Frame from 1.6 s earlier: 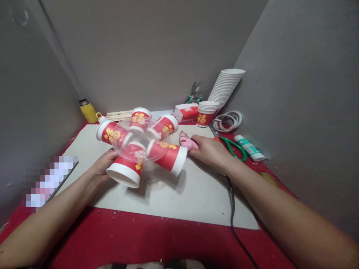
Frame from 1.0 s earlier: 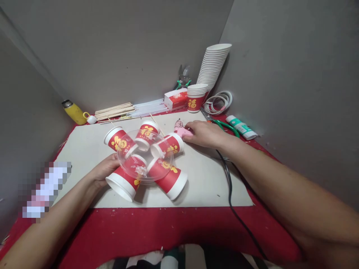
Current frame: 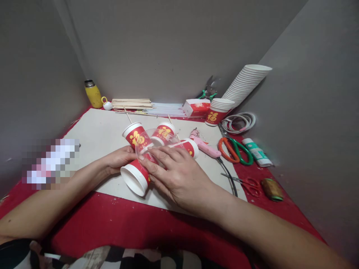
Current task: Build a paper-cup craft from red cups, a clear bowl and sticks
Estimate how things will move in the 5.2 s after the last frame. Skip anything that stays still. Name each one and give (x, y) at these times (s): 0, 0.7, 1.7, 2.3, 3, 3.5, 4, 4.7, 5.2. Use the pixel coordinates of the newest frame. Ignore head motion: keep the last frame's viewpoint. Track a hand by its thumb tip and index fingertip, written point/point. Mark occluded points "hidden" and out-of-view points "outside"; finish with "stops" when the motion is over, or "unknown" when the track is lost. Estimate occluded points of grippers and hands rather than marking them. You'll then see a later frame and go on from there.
wheel of red paper cups with clear plastic lids: (157, 155) (157, 155) (157, 155) (157, 155) (152, 147) (150, 142) (152, 126) (151, 126) hidden
right hand: (152, 176)/(139, 156) (155, 174)/(141, 158) (156, 174)/(143, 160) (156, 176)/(144, 159) (185, 129)/(183, 133) (183, 131)/(181, 129) (195, 121)/(192, 123) (190, 129)/(180, 130) (193, 124)/(185, 121)

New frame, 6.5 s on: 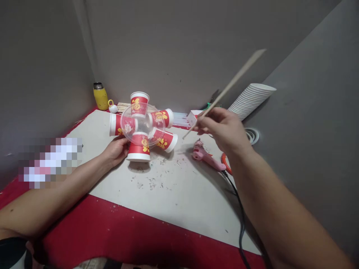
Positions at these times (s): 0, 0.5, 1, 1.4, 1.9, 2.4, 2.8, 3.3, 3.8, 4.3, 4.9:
wheel of red paper cups with clear plastic lids: (141, 127) (157, 147) (159, 154) (157, 159) (158, 163) stops
long wooden stick: (221, 96) (244, 112) (267, 125) (271, 132) (260, 136) (273, 129) (262, 136) (243, 138) (227, 145) (224, 153) (196, 165)
left hand: (134, 139)/(134, 133) (148, 153)/(151, 150) (147, 161)/(150, 160) (140, 176)/(139, 184) (152, 170)/(154, 169) (191, 165)/(197, 164) (186, 164)/(182, 174) (196, 156)/(189, 166) (218, 263)/outside (209, 178)/(204, 161) (198, 172)/(201, 178)
right hand: (195, 120)/(197, 119) (199, 129)/(203, 130) (213, 139)/(214, 141) (218, 142)/(211, 147) (210, 146)/(204, 149) (223, 149)/(214, 144) (225, 145)/(217, 145) (221, 145)/(208, 148) (226, 139)/(214, 145) (217, 153)/(206, 156) (256, 123)/(230, 134)

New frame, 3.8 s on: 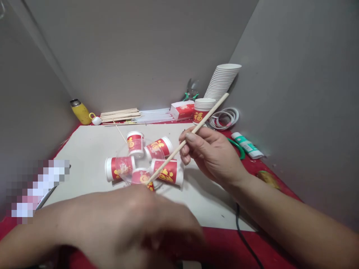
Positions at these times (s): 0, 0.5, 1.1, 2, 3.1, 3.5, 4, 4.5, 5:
wheel of red paper cups with clear plastic lids: (144, 163) (144, 163) (144, 163) (144, 163) (144, 163) (144, 163) (144, 163) (144, 163) (137, 167)
long wooden stick: (188, 139) (184, 148) (163, 166) (121, 113) (128, 107) (131, 105) (146, 99) (150, 103) (153, 107)
left hand: (184, 263)/outside (177, 176)/(173, 159) (166, 172)/(173, 176) (139, 136)/(132, 135) unknown
right hand: (185, 134)/(181, 140) (178, 149)/(174, 154) (206, 112)/(194, 126) (176, 146)/(171, 150) (172, 149)/(170, 155) (173, 150)/(169, 156) (156, 140)/(149, 128) unknown

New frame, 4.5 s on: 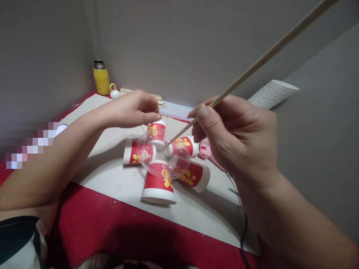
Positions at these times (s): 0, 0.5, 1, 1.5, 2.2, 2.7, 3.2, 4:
long wooden stick: (230, 84) (235, 90) (234, 106) (232, 108) (181, 101) (173, 113) (179, 114) (176, 116)
left hand: (160, 123)/(157, 124) (157, 137)/(156, 127) (163, 145)/(161, 117) (161, 146)/(163, 121) (160, 145)/(162, 130) (159, 144)/(163, 131) (159, 143)/(163, 128) (154, 123)/(149, 124)

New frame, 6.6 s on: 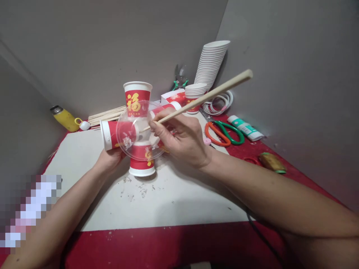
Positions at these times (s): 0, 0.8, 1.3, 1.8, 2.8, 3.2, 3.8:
wheel of red paper cups with clear plastic lids: (140, 133) (143, 131) (143, 130) (145, 131) (147, 132) (149, 131) (150, 131)
long wooden stick: (194, 104) (190, 101) (181, 108) (175, 109) (171, 102) (168, 102) (163, 107)
left hand: (136, 140)/(135, 131) (137, 141)/(134, 130) (133, 142)/(134, 131) (132, 143)/(134, 128) (137, 143)/(137, 126) (137, 146)/(137, 128) (137, 148)/(137, 128)
right hand: (152, 124)/(150, 127) (154, 121)/(151, 124) (150, 123)/(154, 130) (150, 121)/(154, 129) (152, 121)/(148, 123) (152, 119)/(148, 122) (150, 121)/(144, 122)

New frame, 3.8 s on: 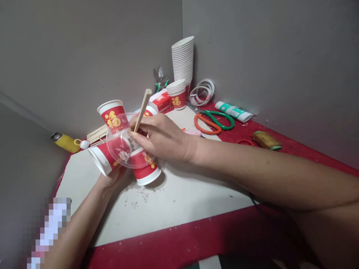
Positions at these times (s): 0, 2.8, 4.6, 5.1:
wheel of red paper cups with clear plastic lids: (128, 143) (101, 138) (108, 148) (111, 151)
long wooden stick: (140, 117) (124, 148) hidden hidden
left hand: (125, 159)/(125, 140) (86, 159)/(79, 133) (98, 165)/(103, 146) (95, 171)/(103, 151)
right hand: (131, 133)/(128, 134) (127, 154)/(125, 157) unknown

